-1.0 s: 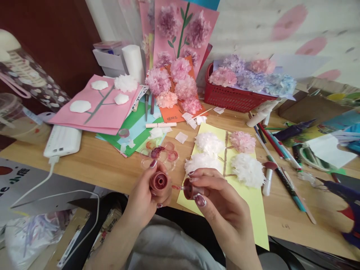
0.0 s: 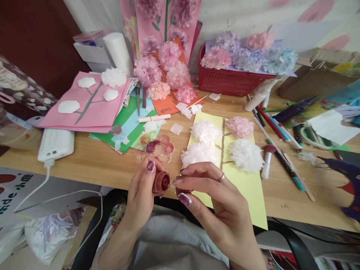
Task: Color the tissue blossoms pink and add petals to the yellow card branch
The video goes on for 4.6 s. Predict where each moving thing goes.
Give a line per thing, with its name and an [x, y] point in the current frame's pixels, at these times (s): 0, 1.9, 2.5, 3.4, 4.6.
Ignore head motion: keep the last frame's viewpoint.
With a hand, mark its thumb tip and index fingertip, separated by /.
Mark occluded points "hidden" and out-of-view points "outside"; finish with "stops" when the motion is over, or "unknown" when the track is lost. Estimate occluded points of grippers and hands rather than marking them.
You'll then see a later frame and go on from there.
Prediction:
short reddish-brown lip gloss bottle: [161, 182] [141, 146] [143, 147] hidden [147, 171]
reddish-brown applicator cap: [183, 188] [172, 155] [165, 155] [164, 149] [163, 168]
left hand: [154, 161]/[157, 175] [162, 163]/[140, 140] [162, 162]/[140, 140] unknown
right hand: [183, 198]/[174, 186] [173, 160]/[167, 153] [172, 159]/[163, 156] [166, 150]/[165, 143] [160, 168]/[160, 161]

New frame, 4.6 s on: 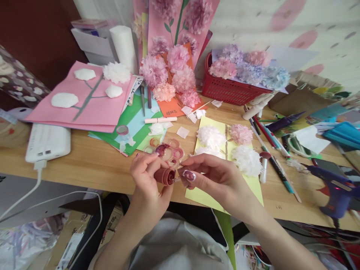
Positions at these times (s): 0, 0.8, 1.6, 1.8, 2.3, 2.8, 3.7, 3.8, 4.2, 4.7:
short reddish-brown lip gloss bottle: [164, 176] [155, 150] [156, 150] [157, 150] [158, 150] [157, 151] [157, 150] [157, 151] [147, 159] [171, 178]
reddish-brown applicator cap: [188, 175] [183, 161] [178, 160] [177, 160] [174, 156] [180, 152] [180, 152] [180, 151] [186, 150] [201, 183]
left hand: [173, 173]/[161, 159] [177, 176]/[155, 142] [173, 165]/[155, 141] [172, 165]/[155, 140] [170, 167]/[156, 141] [170, 166]/[156, 141] [171, 166]/[157, 141] [171, 167]/[158, 142] [164, 163]/[144, 144] [183, 180]/[167, 159]
right hand: [186, 175]/[181, 167] [190, 165]/[180, 162] [188, 165]/[176, 166] [186, 166]/[175, 168] [182, 156]/[169, 162] [179, 155]/[172, 159] [172, 151]/[181, 156] [173, 152]/[180, 156] [193, 159]/[187, 140] [210, 191]/[200, 181]

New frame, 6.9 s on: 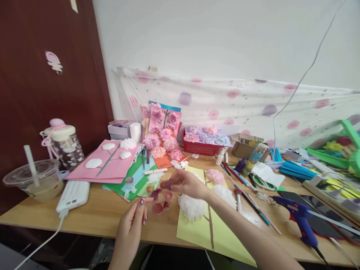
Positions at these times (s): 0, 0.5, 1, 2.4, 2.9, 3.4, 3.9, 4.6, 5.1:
short reddish-brown lip gloss bottle: hidden [136, 165] [136, 168] [135, 172] stops
reddish-brown applicator cap: hidden [140, 162] [142, 168] [141, 173] stops
slim pale pink lip gloss tube: [151, 172] [151, 172] hidden [165, 207] [165, 217] [166, 225] [160, 230] [128, 208] [140, 196]
pale pink lip gloss wand: [163, 170] hidden hidden [167, 193] [172, 197] [172, 209] [181, 189] [183, 184] [173, 187]
left hand: [146, 201]/[152, 203] [146, 204]/[139, 216] [136, 200]/[141, 203] [163, 202]/[167, 207] [163, 206]/[165, 222] [165, 214]/[165, 230] [154, 211]/[151, 238] [140, 206]/[130, 211] [143, 195]/[140, 198]

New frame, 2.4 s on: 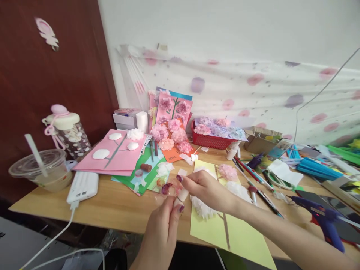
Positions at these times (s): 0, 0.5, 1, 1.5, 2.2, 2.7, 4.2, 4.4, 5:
slim pale pink lip gloss tube: [177, 204] [178, 215] [180, 223] [174, 228] [138, 201] [148, 189] [151, 190] [150, 196] [165, 216]
pale pink lip gloss wand: [184, 193] [191, 200] [192, 213] [202, 191] [202, 183] [187, 184] [182, 188] [187, 180] [176, 206]
left hand: [180, 203]/[183, 207] [181, 210]/[182, 224] [183, 217]/[182, 233] [171, 214]/[168, 241] [152, 204]/[143, 208] [154, 190]/[150, 193] [153, 191]/[150, 198] [150, 192]/[148, 205] [164, 212]/[159, 220]
right hand: [179, 177]/[189, 202] [189, 205]/[185, 201] [184, 207]/[187, 214] [207, 181]/[202, 187] [202, 172]/[200, 179] [186, 181]/[182, 182] [186, 190]/[178, 188] [187, 180]/[182, 178] [174, 205]/[171, 204]

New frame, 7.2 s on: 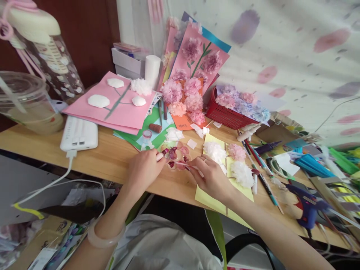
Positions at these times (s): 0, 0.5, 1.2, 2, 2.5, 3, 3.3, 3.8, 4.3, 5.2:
slim pale pink lip gloss tube: [161, 155] [160, 156] [160, 157] [161, 161] [170, 168] [180, 186] [177, 184] [169, 181] [158, 153] [161, 153]
pale pink lip gloss wand: [190, 167] [202, 160] [192, 166] [210, 152] [214, 160] [206, 182] [212, 175] [214, 176] [200, 164] [196, 165]
left hand: [162, 156]/[158, 164] [161, 157]/[157, 165] [162, 157]/[157, 166] [164, 160]/[159, 167] [170, 168]/[170, 171] [178, 180]/[176, 192] [178, 182]/[176, 192] [166, 176]/[164, 184] [161, 151]/[155, 159] [162, 153]/[156, 158]
right hand: [191, 166]/[188, 169] [203, 163]/[200, 160] [196, 172]/[188, 171] [212, 152]/[207, 151] [213, 160]/[209, 161] [207, 175]/[204, 181] [207, 175]/[202, 182] [217, 169]/[212, 177] [199, 157]/[203, 168] [193, 164]/[195, 168]

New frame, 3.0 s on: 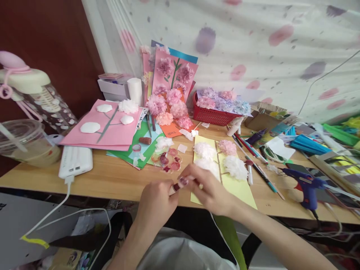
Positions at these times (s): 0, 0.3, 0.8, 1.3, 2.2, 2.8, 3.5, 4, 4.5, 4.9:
slim pale pink lip gloss tube: [173, 190] [170, 188] [162, 187] [150, 162] [152, 162] stops
pale pink lip gloss wand: [188, 180] [193, 173] [197, 173] [188, 166] [185, 167] [181, 165] [176, 164] [172, 157] [169, 152] [181, 141]
left hand: [169, 185]/[169, 196] [170, 186]/[170, 197] [158, 183]/[159, 191] [152, 160]/[148, 169] [153, 162]/[149, 168] stops
right hand: [188, 173]/[187, 180] [187, 173]/[186, 181] [197, 167]/[197, 175] [185, 159]/[192, 168] [182, 166]/[185, 170] [183, 168]/[181, 168] [181, 168]/[183, 173] [180, 162]/[180, 167] [174, 147]/[172, 154] [181, 134]/[184, 142]

